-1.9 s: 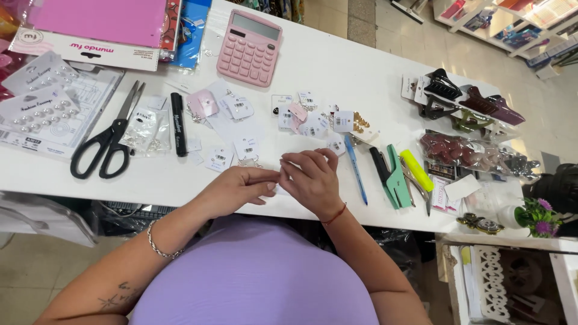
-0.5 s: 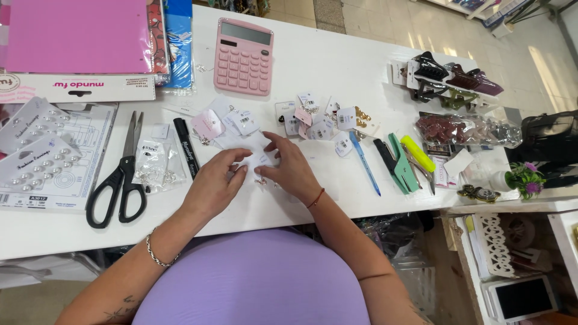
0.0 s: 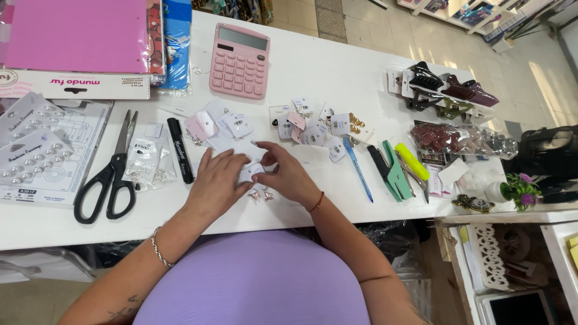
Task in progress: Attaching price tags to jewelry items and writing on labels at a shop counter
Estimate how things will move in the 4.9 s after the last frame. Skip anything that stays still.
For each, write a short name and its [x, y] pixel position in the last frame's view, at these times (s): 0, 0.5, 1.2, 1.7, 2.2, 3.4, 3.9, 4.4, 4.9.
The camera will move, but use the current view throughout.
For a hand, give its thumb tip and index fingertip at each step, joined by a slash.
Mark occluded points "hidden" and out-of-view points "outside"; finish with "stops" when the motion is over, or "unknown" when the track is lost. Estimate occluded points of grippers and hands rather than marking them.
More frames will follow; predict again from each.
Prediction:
white earring card with dangling earrings: [252, 172] [262, 170] [275, 177] [277, 179] [257, 168] hidden hidden hidden hidden
white label sticker sheet: hidden hidden [296, 195] [296, 195] [296, 195] [317, 177] [331, 160] [337, 173] [334, 162]
left hand: [249, 184]/[247, 160] [264, 177]/[264, 163] [274, 180]/[276, 167] [279, 178]/[281, 169] [260, 169]/[253, 152] [289, 205]/[293, 183] [298, 189]/[294, 187] [308, 196]/[310, 192] [287, 183]/[275, 144]
right hand: [254, 180]/[259, 147] [274, 170]/[289, 152] [285, 173]/[288, 169] [285, 177]/[300, 166] [317, 183]/[333, 176] [323, 184]/[345, 161] [322, 185]/[327, 180] [320, 189]/[320, 189] [328, 178]/[328, 177]

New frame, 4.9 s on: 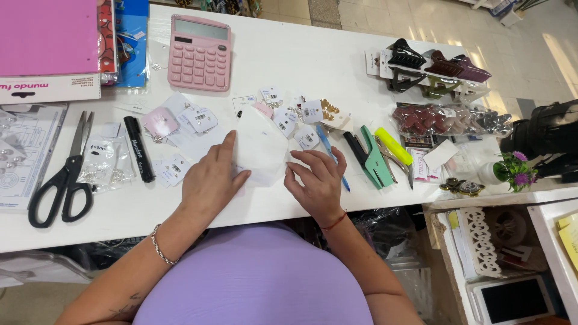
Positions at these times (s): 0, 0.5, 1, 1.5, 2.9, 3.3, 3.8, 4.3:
white earring card with dangling earrings: hidden hidden hidden [227, 161] [242, 169] [244, 174] [234, 161] [246, 135]
white label sticker sheet: [261, 146] [254, 190] [254, 190] [254, 190] [254, 190] [254, 190] [254, 190] [280, 185]
left hand: [245, 174]/[230, 135] [261, 174]/[271, 169] [249, 178]/[263, 169] [224, 179]/[230, 168] [244, 174]/[248, 166] [244, 177]/[247, 166] [228, 161]/[232, 148] [245, 135]/[238, 114]
right hand: [289, 166]/[288, 165] [278, 166]/[278, 166] [265, 175]/[268, 168] [258, 172]/[259, 167] [249, 169]/[255, 168] [256, 170]/[266, 158] [280, 171]/[285, 159] [287, 224]/[279, 184]

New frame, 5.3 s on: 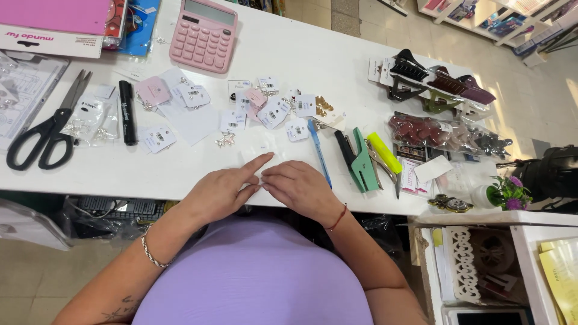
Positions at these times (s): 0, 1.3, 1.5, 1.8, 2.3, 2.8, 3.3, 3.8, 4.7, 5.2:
white jewelry card with barcode: [158, 137] [158, 137] [158, 137] [157, 138] [167, 137] [166, 141] [182, 127] [184, 130] [181, 129] [180, 128]
white label sticker sheet: [260, 155] [278, 154] stops
left hand: [253, 189]/[267, 155] [191, 162]/[206, 146] [170, 155]/[190, 144] [136, 139]/[142, 118] [160, 150]/[164, 125] [144, 135]/[160, 133] [156, 124]/[167, 123] [160, 132]/[171, 128] [161, 142]/[169, 125] [162, 139]/[168, 122]
right hand: [262, 187]/[263, 180] [218, 144]/[218, 138] [190, 149]/[193, 140] [176, 138]/[176, 128] [159, 145]/[176, 122] [165, 134]/[181, 104] [173, 139]/[182, 136] [174, 139]/[182, 136] [167, 138]/[175, 135] [165, 135]/[174, 134]

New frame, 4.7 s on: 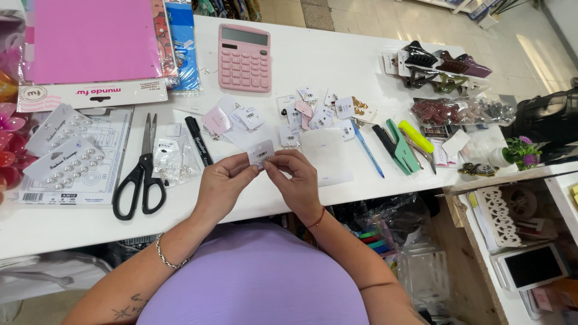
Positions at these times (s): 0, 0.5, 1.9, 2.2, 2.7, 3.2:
white jewelry card with barcode: [261, 153] [260, 152] [285, 156] stops
left hand: [261, 169]/[259, 152] [261, 166]/[259, 150] [295, 162]/[289, 153] [335, 188]/[324, 167] [322, 170]/[307, 156] [342, 186]/[328, 171]
right hand: [265, 164]/[269, 160] [263, 162]/[268, 159] [336, 169]/[352, 158] [335, 179]/[345, 170] [340, 188]/[346, 169] [348, 184]/[348, 179]

